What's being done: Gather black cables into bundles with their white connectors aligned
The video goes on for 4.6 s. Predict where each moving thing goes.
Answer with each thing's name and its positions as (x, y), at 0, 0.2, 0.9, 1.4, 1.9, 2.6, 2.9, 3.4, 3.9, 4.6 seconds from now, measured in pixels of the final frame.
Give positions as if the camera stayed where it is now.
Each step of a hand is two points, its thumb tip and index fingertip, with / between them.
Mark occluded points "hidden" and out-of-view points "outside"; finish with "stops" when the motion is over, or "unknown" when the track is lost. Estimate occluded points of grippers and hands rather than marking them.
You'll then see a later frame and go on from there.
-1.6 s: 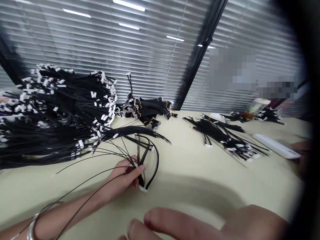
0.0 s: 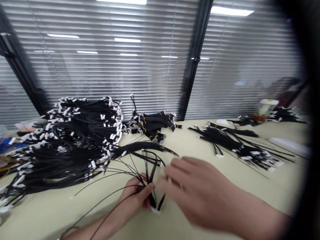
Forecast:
single thin black wire: hidden hidden (168, 145) (193, 123) (173, 177) (176, 179) (175, 179) (169, 163) stops
right hand: (174, 190)/(164, 189) (175, 149)/(174, 150) (179, 146)/(179, 147) (190, 134)/(183, 135) (158, 190)/(158, 192) (159, 193)/(157, 196) (158, 193)/(157, 198) (161, 193)/(158, 196) (160, 195)/(158, 198) (159, 196)/(158, 200)

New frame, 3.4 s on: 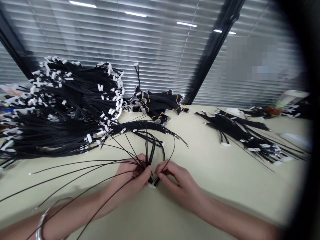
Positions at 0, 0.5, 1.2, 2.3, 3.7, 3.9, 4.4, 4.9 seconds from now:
single thin black wire: hidden hidden hidden hidden (171, 133) (177, 133) (169, 147) (163, 150)
right hand: (161, 174)/(158, 177) (160, 176)/(157, 179) (159, 177)/(157, 180) (160, 178)/(158, 181) (188, 143)/(187, 145) (190, 141)/(190, 142) (166, 171)/(166, 173) (160, 178)/(159, 180)

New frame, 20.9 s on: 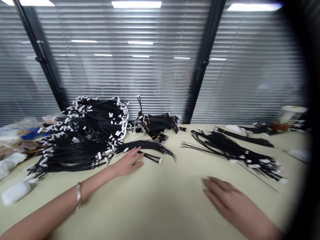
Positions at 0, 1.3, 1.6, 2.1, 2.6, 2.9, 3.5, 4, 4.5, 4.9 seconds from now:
black cable harness with white connector: (141, 153) (151, 165) (155, 157) (153, 153) (134, 162) (136, 163) (138, 165) (138, 162) (159, 149) (159, 156)
bundle of loose black wires: (143, 145) (143, 145) (143, 145) (143, 143) (142, 145) (152, 160) (167, 158) (170, 150) stops
left hand: (144, 164)/(147, 153) (157, 174)/(156, 175) (150, 167)/(150, 169) (149, 174)/(151, 179) (149, 172)/(149, 174) (150, 172)/(150, 175) (153, 176)/(154, 181) (152, 177)/(154, 180) (151, 170)/(149, 170) (154, 175)/(153, 176)
right hand: (210, 195)/(205, 182) (155, 176)/(161, 178) (165, 164)/(167, 167) (155, 153)/(146, 148) (139, 149)/(139, 147) (156, 161)/(156, 158) (169, 159)/(167, 158) (157, 176)/(154, 169) (174, 156)/(176, 161) (171, 159)/(168, 160)

